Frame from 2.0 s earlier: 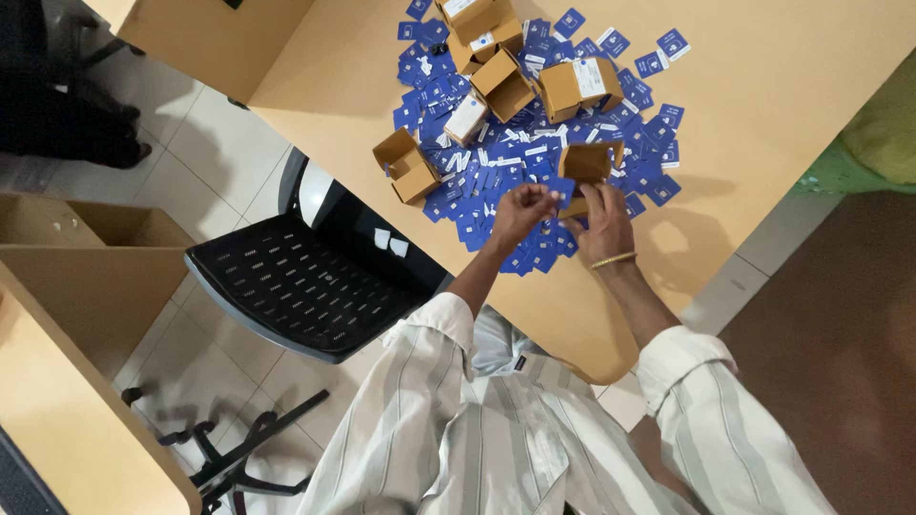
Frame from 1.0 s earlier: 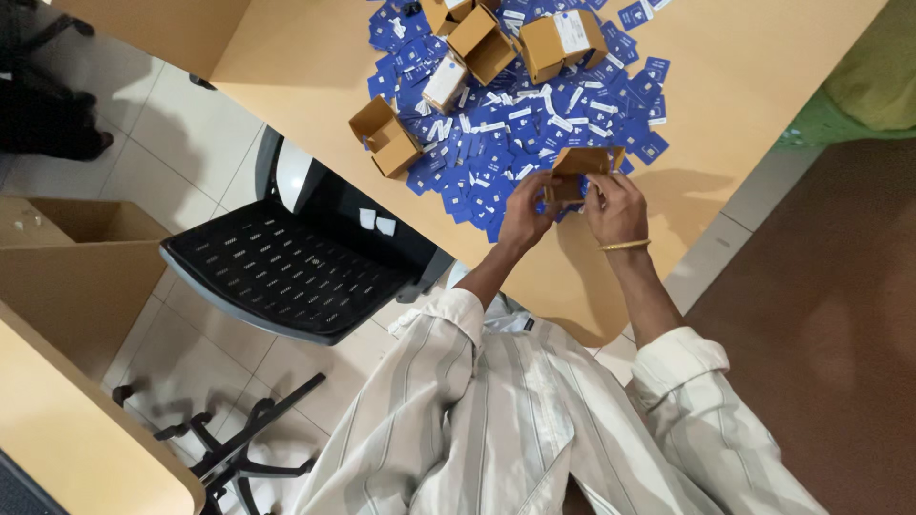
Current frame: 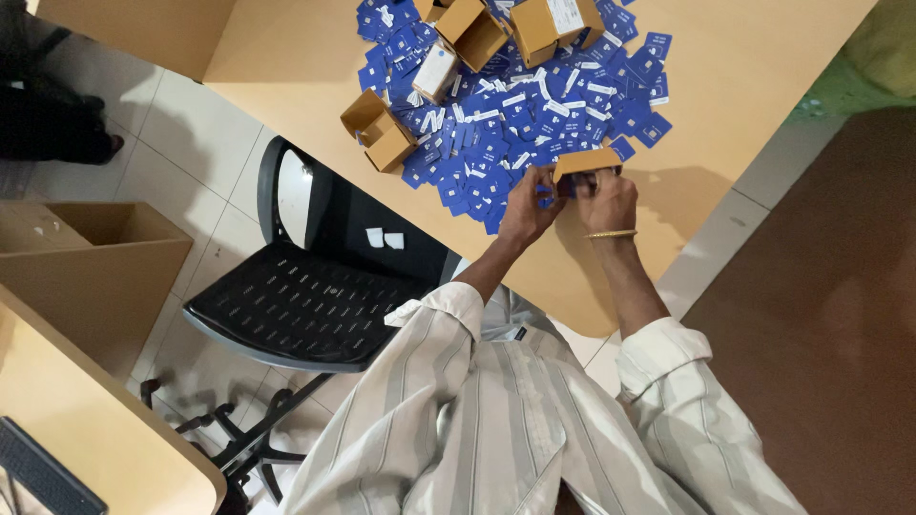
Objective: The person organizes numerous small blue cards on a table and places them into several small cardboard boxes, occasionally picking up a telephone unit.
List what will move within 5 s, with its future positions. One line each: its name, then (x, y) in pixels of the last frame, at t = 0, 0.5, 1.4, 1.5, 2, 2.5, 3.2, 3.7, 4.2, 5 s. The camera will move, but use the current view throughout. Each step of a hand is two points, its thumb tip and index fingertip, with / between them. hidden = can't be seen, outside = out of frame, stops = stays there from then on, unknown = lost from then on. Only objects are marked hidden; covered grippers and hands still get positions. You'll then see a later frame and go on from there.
left hand: (564, 199)/(551, 175) (564, 205)/(554, 192) (559, 182)/(561, 155) (559, 183)/(561, 148) (570, 180)/(571, 167) (561, 158)/(559, 166) (560, 161)/(559, 170) (559, 162)/(564, 168) (565, 163)/(564, 168) (568, 178)/(568, 180)
right hand: (579, 178)/(584, 170) (583, 188)/(582, 174) (579, 183)/(586, 182) (577, 192)/(589, 184) (578, 201)/(582, 197) (570, 199)/(570, 197) (569, 218)/(572, 199) (569, 216)/(571, 196) (566, 212)/(573, 196) (568, 219)/(573, 205)

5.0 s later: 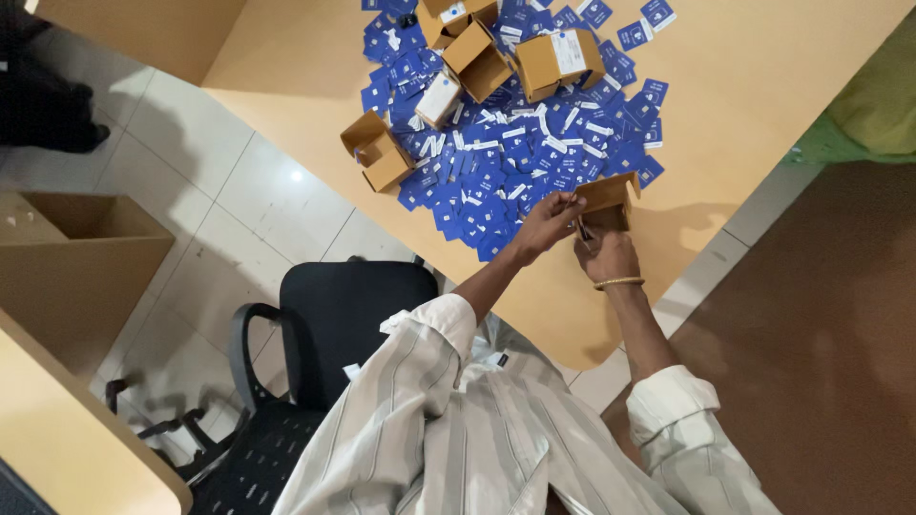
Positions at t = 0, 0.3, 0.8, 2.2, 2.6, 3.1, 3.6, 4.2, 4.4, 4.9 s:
small open cardboard box: (605, 205) (609, 198) (605, 195) (530, 159) (484, 140) (456, 104) (437, 114) (431, 118) (418, 108) (402, 102)
small open cardboard box: (378, 150) (378, 150) (378, 150) (378, 150) (326, 119) (268, 78) (239, 96) (130, 136) stops
left hand: (580, 200)/(580, 202) (586, 201)/(585, 200) (582, 198)/(582, 197) (420, 187)/(400, 173) (367, 151)/(343, 131) (348, 110)/(324, 81) (358, 103)/(331, 73) (421, 146)/(422, 114) (407, 123)/(414, 114) (393, 117)/(400, 107)
right hand: (576, 241)/(582, 227) (584, 234)/(588, 225) (581, 232)/(585, 224) (512, 194)/(510, 181) (465, 177)/(461, 162) (434, 136)/(434, 119) (421, 147)/(421, 132) (416, 159)/(420, 133) (402, 157)/(410, 125) (388, 152)/(395, 127)

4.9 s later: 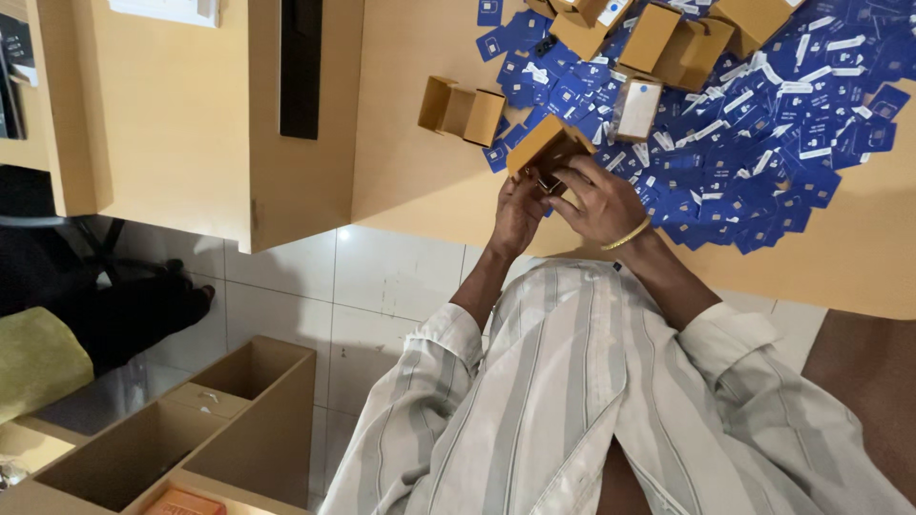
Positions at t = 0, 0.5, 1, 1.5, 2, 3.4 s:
small open cardboard box: (548, 153) (557, 146) (569, 138) (583, 138) (575, 127) (583, 140)
small stack of blue cards: hidden (556, 167) (571, 159) (581, 155) (574, 159) (586, 147)
left hand: (530, 177)/(535, 165) (537, 169)/(546, 159) (548, 158)/(561, 150) (558, 162)/(570, 152) (554, 154)/(569, 152) (562, 150)/(578, 147)
right hand: (548, 203)/(553, 175) (561, 173)/(561, 164) (580, 161)/(580, 139) (583, 156)/(588, 138) (584, 152)/(577, 142) (586, 152)/(594, 135)

